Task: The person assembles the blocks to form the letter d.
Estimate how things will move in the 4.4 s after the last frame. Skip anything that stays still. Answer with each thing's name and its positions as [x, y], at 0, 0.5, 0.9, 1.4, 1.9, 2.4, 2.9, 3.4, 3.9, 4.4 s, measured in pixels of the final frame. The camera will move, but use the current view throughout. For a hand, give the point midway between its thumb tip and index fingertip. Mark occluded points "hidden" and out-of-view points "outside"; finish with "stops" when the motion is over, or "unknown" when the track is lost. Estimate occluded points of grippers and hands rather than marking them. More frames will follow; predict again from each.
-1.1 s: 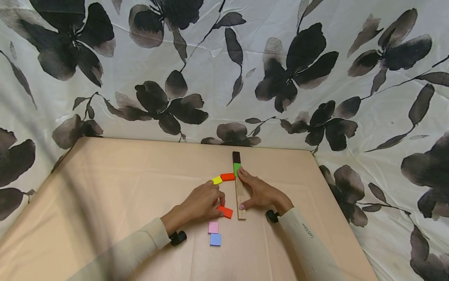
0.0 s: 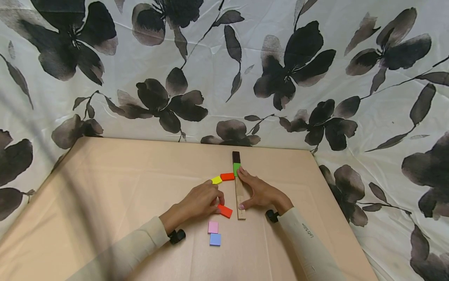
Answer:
left hand: [220, 210] [210, 196] [208, 178] [214, 178] [216, 177] [207, 177] [202, 188] [200, 188] [200, 186] [202, 184]

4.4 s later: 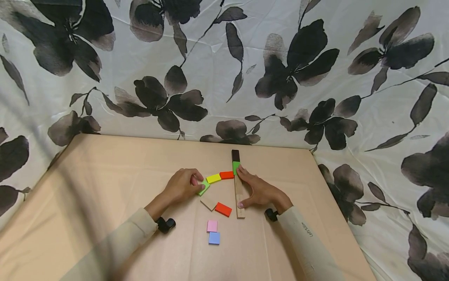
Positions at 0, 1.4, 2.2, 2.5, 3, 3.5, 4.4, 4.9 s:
left hand: [202, 184] [207, 193] [203, 202] [201, 197] [198, 188] [200, 189] [212, 203] [219, 210]

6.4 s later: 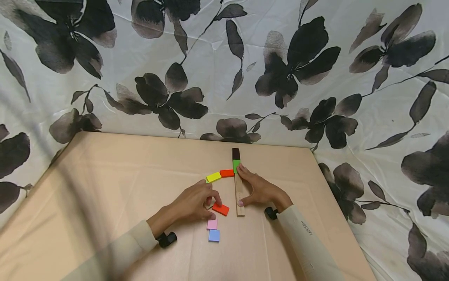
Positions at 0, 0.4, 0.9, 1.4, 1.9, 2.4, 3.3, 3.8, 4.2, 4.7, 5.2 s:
pink square block: [212, 224] [214, 226] [228, 230] [229, 226] [235, 212] [235, 211] [238, 216] stops
blue square block: [214, 236] [214, 236] [214, 236] [214, 236] [214, 236] [214, 236] [214, 236] [219, 239] [231, 237] [236, 235] [244, 231]
left hand: [216, 214] [214, 227] [227, 228] [230, 228] [235, 214] [234, 213] [228, 220] [218, 242] [230, 240] [234, 236] [243, 231]

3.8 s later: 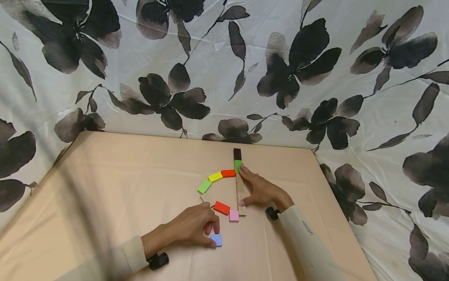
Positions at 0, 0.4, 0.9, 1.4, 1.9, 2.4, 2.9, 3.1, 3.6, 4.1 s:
blue square block: [216, 240] [229, 240] [234, 238] [242, 234] [244, 227] [244, 224] stops
left hand: [214, 243] [226, 241] [231, 237] [240, 232] [242, 226] stops

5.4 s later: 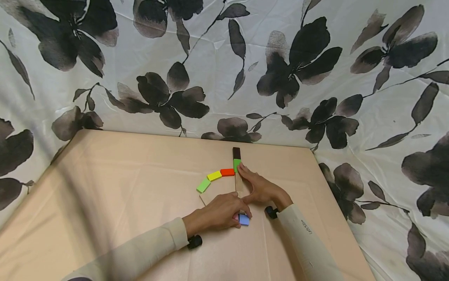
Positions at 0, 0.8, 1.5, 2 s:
left hand: [245, 224] [239, 218] [219, 204] [213, 199]

